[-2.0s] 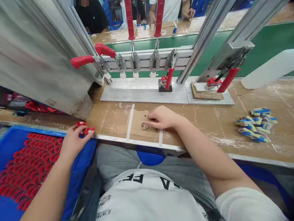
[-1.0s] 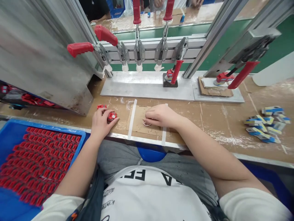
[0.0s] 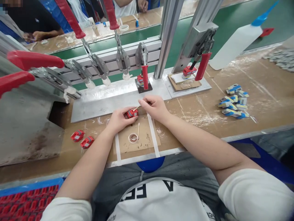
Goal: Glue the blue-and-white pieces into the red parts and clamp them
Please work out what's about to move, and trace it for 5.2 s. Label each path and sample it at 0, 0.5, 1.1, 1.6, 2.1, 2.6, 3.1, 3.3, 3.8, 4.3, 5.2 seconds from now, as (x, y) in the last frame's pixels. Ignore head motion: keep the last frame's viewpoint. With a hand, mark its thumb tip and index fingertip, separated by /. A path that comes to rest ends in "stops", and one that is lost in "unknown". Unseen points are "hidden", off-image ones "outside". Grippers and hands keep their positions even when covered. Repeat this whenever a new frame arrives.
red plastic part: (132, 114) (132, 113) (132, 113) (132, 113) (129, 107) (127, 104) (127, 108) (134, 115) (163, 126) (170, 141) (202, 105)
blue-and-white piece: hidden hidden hidden hidden hidden hidden (202, 100) (200, 103) (186, 120) (187, 143) hidden
thin glue stick: (136, 108) (136, 109) (138, 107) (137, 110) (135, 122) (134, 135) (134, 135) (134, 135) hidden hidden hidden
left hand: (137, 117)/(137, 110) (138, 117)/(138, 110) (136, 117)/(137, 110) (137, 117)/(138, 109) (134, 111)/(131, 102) (134, 108)/(130, 101) (135, 114)/(128, 102) (140, 122)/(131, 108) (171, 136)/(160, 118) (181, 132)/(170, 137) (218, 114)/(201, 103)
right hand: (138, 100)/(148, 107) (136, 102)/(146, 108) (139, 100)/(150, 106) (136, 104)/(148, 109) (129, 139)/(140, 133) (224, 106)/(227, 101) (197, 103)/(203, 100) (209, 102)/(198, 96) (188, 129)/(183, 114) (189, 150)/(182, 145) (205, 104)/(192, 101)

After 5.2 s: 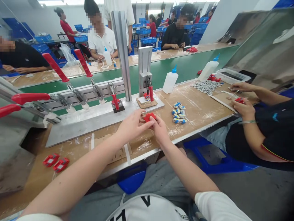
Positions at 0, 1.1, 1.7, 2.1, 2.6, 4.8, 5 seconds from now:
red plastic part: (149, 117) (139, 98) (138, 95) (142, 95) (144, 95) (146, 97) (146, 97)
red part with blue-and-white insert: (147, 96) (147, 96) (147, 96) (147, 96) (147, 96) hidden (154, 88)
red-handled toggle clamp: (151, 93) (151, 90) (149, 93) (151, 93) (158, 79) (150, 94) (150, 94)
left hand: (153, 121)/(148, 116) (144, 97)/(139, 97) (142, 95)/(138, 94) (145, 97)/(143, 94) (146, 98)/(145, 95) (64, 163)/(65, 158) (65, 164)/(63, 160)
right hand: (149, 116)/(147, 115) (151, 92)/(152, 91) (155, 90)/(153, 92) (152, 94)/(155, 94) (166, 76)/(159, 76) unknown

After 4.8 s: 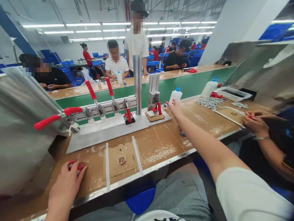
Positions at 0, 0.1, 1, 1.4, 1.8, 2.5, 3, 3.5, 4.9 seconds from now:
red plastic part: (81, 167) (83, 169) (117, 135) (119, 136) (122, 136) (121, 136) (120, 135) (115, 134) (115, 136)
thin glue stick: (122, 159) (122, 159) (126, 159) (127, 159) (131, 134) (130, 134) (129, 137) (122, 161) (122, 161)
left hand: (83, 169)/(82, 165) (84, 169)/(81, 167) (126, 137)/(124, 132) (128, 140)/(126, 133) (129, 141)/(128, 135) (129, 141)/(127, 135) (128, 139)/(126, 133) (125, 137)/(123, 132) (125, 138)/(124, 132)

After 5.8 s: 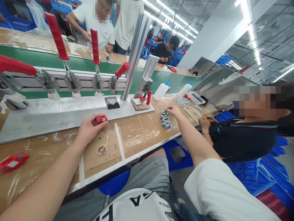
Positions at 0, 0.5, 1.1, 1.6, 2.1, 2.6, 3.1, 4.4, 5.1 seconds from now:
red plastic part: (101, 119) (98, 120) (97, 118) (99, 117) (101, 118) (99, 112) (116, 102) (110, 99) (110, 100)
blue-and-white piece: hidden (159, 112) (120, 112) (111, 111) (108, 115) (104, 111) hidden hidden hidden
red-handled toggle clamp: (122, 69) (122, 69) (122, 69) (122, 69) (122, 69) (122, 69) (122, 69) (122, 77) (118, 96)
left hand: (108, 121)/(104, 116) (105, 122)/(103, 117) (104, 121)/(100, 115) (104, 120)/(99, 109) (107, 122)/(103, 116) (103, 115)/(99, 105) (119, 107)/(118, 100) (112, 100)/(111, 96) (113, 101)/(111, 97)
right hand: (164, 107)/(166, 109) (158, 112)/(158, 114) (118, 115)/(117, 110) (109, 114)/(107, 109) (107, 118)/(104, 113) (105, 115)/(101, 108) (119, 101)/(117, 101) (122, 63)/(115, 74) (117, 97)/(116, 98)

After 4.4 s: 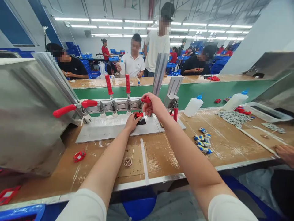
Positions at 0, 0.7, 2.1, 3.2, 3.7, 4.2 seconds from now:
red plastic part: (79, 157) (79, 157) (79, 157) (129, 121) (123, 128) (125, 124)
red-handled toggle clamp: (146, 99) (143, 114) stops
left hand: (140, 116)/(139, 113) (141, 117)/(140, 114) (139, 118)/(139, 113) (132, 125)/(128, 122) (120, 119)/(126, 125) (127, 123)/(125, 122)
right hand: (145, 90)/(141, 97) (142, 116)/(142, 116) (139, 121)/(137, 121) (138, 122)/(137, 119) (130, 156)/(140, 153) (127, 157)/(135, 156)

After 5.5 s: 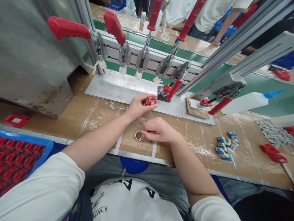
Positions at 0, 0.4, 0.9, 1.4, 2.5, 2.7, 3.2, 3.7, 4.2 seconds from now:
red plastic part: (150, 101) (153, 105) (154, 108) (153, 108) (153, 101) (151, 100) (154, 100) (153, 100) (155, 104)
blue-and-white piece: (233, 134) (233, 134) (233, 134) (233, 134) (233, 134) (233, 134) (239, 131) (185, 96) (165, 104)
thin glue stick: (141, 134) (167, 106) (162, 105) (162, 104) (144, 134) (142, 132) stops
left hand: (158, 107)/(157, 98) (158, 112)/(158, 103) (158, 114)/(158, 107) (156, 113)/(157, 106) (159, 107)/(155, 96) (159, 105)/(154, 95) (161, 104)/(154, 96) (161, 107)/(155, 97) (159, 111)/(156, 101)
right hand: (141, 132)/(154, 134) (175, 102)/(175, 114) (168, 101)/(170, 112) (170, 102)/(172, 111) (138, 131)/(149, 134) (159, 122)/(164, 125) (237, 130)/(237, 130) (194, 99)/(185, 91) (167, 107)/(164, 99)

